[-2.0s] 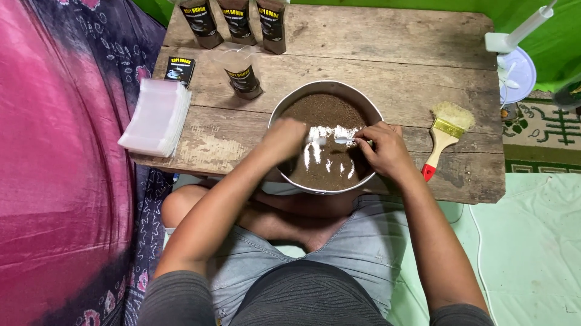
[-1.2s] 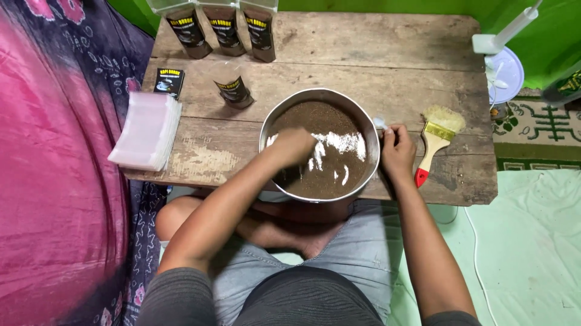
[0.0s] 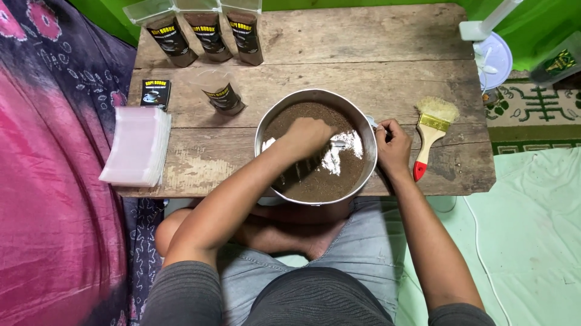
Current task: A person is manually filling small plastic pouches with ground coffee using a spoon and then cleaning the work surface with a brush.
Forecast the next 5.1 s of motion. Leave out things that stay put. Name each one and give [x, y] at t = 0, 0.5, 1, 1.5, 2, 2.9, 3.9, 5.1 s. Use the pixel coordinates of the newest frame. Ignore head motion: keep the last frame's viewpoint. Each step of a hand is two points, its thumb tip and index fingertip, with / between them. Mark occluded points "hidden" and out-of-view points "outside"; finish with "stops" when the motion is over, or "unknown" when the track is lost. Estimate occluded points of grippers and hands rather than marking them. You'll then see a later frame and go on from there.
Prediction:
white plastic spoon: [374, 123] [373, 124] [374, 122] [374, 122] [374, 124] [373, 124] [319, 145] [291, 187]
translucent plastic spoon: [337, 143] [346, 175] [353, 146] [342, 163] [331, 180] [345, 179] [285, 155] [245, 139]
left hand: [324, 139]/[321, 141] [336, 170]/[334, 166] [342, 138]/[339, 140] [336, 168]/[331, 171] [327, 172]/[324, 168] [342, 174]/[339, 171] [276, 152]/[275, 148] [232, 146]/[235, 137]
right hand: [379, 128]/[376, 127] [377, 129]/[375, 129] [380, 127]/[377, 127] [379, 127]/[376, 127] [379, 127]/[375, 127] [377, 127]/[374, 127] [333, 147]/[329, 142] [292, 179]/[294, 181]

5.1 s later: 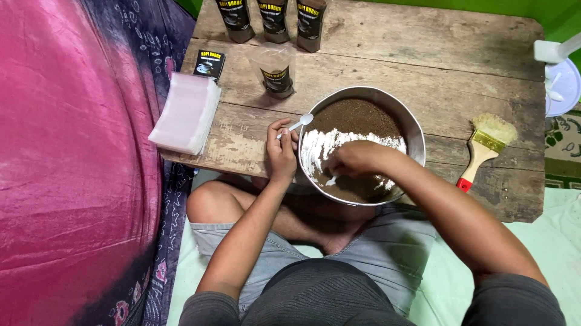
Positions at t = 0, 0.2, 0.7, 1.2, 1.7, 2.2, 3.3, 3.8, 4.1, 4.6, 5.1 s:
white plastic spoon: [332, 180] [326, 140] [323, 177] [329, 137] [336, 180] [330, 150] [338, 177] [350, 156] [367, 165] [360, 175] [365, 170]
translucent plastic spoon: [298, 124] [301, 124] [300, 123] [300, 124] [300, 125] [301, 124] [301, 125] [301, 127] [299, 125] [338, 162] [345, 133]
left hand: [284, 129]/[288, 121] [286, 129]/[290, 121] [286, 128]/[291, 120] [287, 129]/[291, 120] [286, 129]/[291, 120] [287, 128]/[291, 120] [287, 129]/[291, 120] [288, 131]/[291, 121] [285, 131]/[288, 122] [326, 160]/[330, 154] [358, 91]/[358, 92]
right hand: [336, 172]/[336, 175] [339, 138]/[337, 139] [332, 169]/[330, 171] [343, 138]/[342, 139] [345, 173]/[341, 177] [341, 150]/[335, 145] [342, 171]/[340, 172] [361, 153]/[362, 152] [381, 163]/[379, 161] [375, 173]/[369, 168] [384, 172]/[376, 168]

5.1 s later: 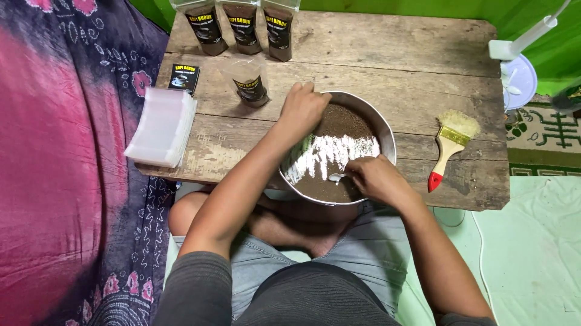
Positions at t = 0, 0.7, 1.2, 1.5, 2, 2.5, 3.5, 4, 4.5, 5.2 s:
open plastic coffee pouch with black label: [250, 84] [250, 84] [238, 67] [237, 93] [260, 168] [281, 173] [246, 152] [243, 143] [240, 147] [255, 167]
white plastic spoon: [339, 177] [333, 169] [336, 175] [333, 177] [331, 189] [330, 185] [350, 166] [345, 174] [345, 176] [317, 186]
translucent plastic spoon: [314, 144] [321, 110] stops
left hand: [325, 101]/[325, 102] [258, 101]/[188, 86] [256, 64]/[204, 48] [255, 102]/[217, 67] [271, 183]/[249, 133] [283, 189]/[269, 138] [263, 161]/[224, 123] [264, 155]/[226, 118] [266, 167]/[230, 124] [274, 192]/[255, 139]
right hand: [356, 178]/[349, 174] [353, 175]/[345, 166] [353, 175]/[351, 172] [349, 171]/[341, 169] [339, 185]/[332, 187] [343, 180]/[338, 181] [368, 168]/[361, 163] [360, 175]/[355, 173] [359, 175]/[353, 173] [329, 180]/[319, 184]

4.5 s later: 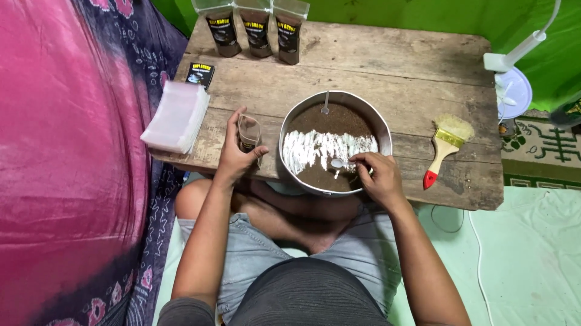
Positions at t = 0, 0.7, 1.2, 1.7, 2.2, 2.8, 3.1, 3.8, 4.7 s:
open plastic coffee pouch with black label: [249, 133] [261, 148] [259, 150] [259, 147] [260, 148] [262, 150] [264, 150] [273, 157] [279, 160]
white plastic spoon: [344, 163] [317, 173] [335, 166] [338, 180] [331, 172] [327, 171] [330, 175] [332, 172] [295, 149]
left hand: [272, 149]/[242, 107] [277, 167]/[263, 121] [275, 173]/[261, 126] [277, 169]/[261, 123] [278, 170]/[262, 123] [280, 171]/[263, 124] [282, 172]/[267, 124] [290, 179]/[278, 130] [294, 183]/[285, 134]
right hand: [357, 163]/[351, 160] [330, 168]/[319, 171] [348, 160]/[342, 160] [345, 175]/[341, 176] [342, 167]/[336, 167] [340, 165]/[334, 165] [338, 170]/[332, 174] [346, 165]/[343, 166] [318, 143]/[305, 139]

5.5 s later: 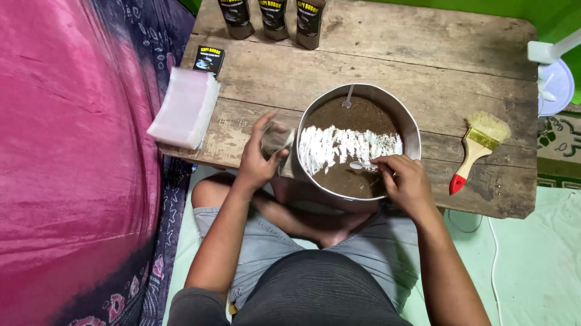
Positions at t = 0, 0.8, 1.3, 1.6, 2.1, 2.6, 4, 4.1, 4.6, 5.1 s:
open plastic coffee pouch with black label: [276, 141] [291, 158] [305, 164] [305, 161] [262, 125] [275, 140] [256, 124] [257, 125] [260, 128] [260, 122]
white plastic spoon: [363, 166] [360, 167] [367, 143] [325, 148] [370, 158] [368, 160] [367, 160] [367, 159] [367, 160] [358, 161]
left hand: [292, 153]/[274, 110] [309, 177]/[297, 128] [319, 187]/[313, 134] [317, 184]/[309, 132] [276, 138]/[261, 99] [282, 151]/[275, 117] [271, 144]/[255, 132] [272, 147]/[254, 137] [276, 149]/[257, 142] [276, 133]/[270, 84]
right hand: [381, 167]/[373, 164] [378, 161]/[373, 163] [390, 135]/[378, 138] [331, 164]/[336, 144] [389, 160]/[379, 158] [388, 162]/[379, 160] [388, 160]/[379, 160] [387, 157]/[379, 159] [387, 159]/[378, 159] [379, 158]/[372, 153]

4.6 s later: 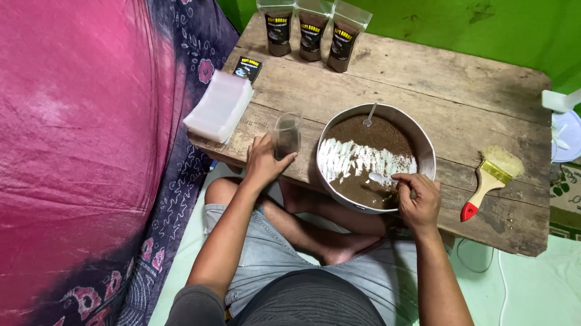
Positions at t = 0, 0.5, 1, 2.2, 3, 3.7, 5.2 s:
open plastic coffee pouch with black label: [286, 136] [291, 126] [298, 138] [298, 137] [317, 154] [327, 165] [294, 132]
white plastic spoon: [383, 178] [374, 178] [367, 182] [393, 168] [367, 181] [339, 157] [388, 136]
left hand: [298, 157]/[281, 148] [304, 139]/[305, 95] [316, 151]/[311, 116] [313, 141]/[304, 116] [334, 171]/[331, 131] [337, 182]/[337, 144] [306, 155]/[294, 129]
right hand: [402, 180]/[394, 179] [395, 178]/[388, 173] [380, 179]/[373, 180] [416, 172]/[404, 169] [379, 178]/[372, 180] [363, 146]/[347, 148] [433, 165]/[432, 160]

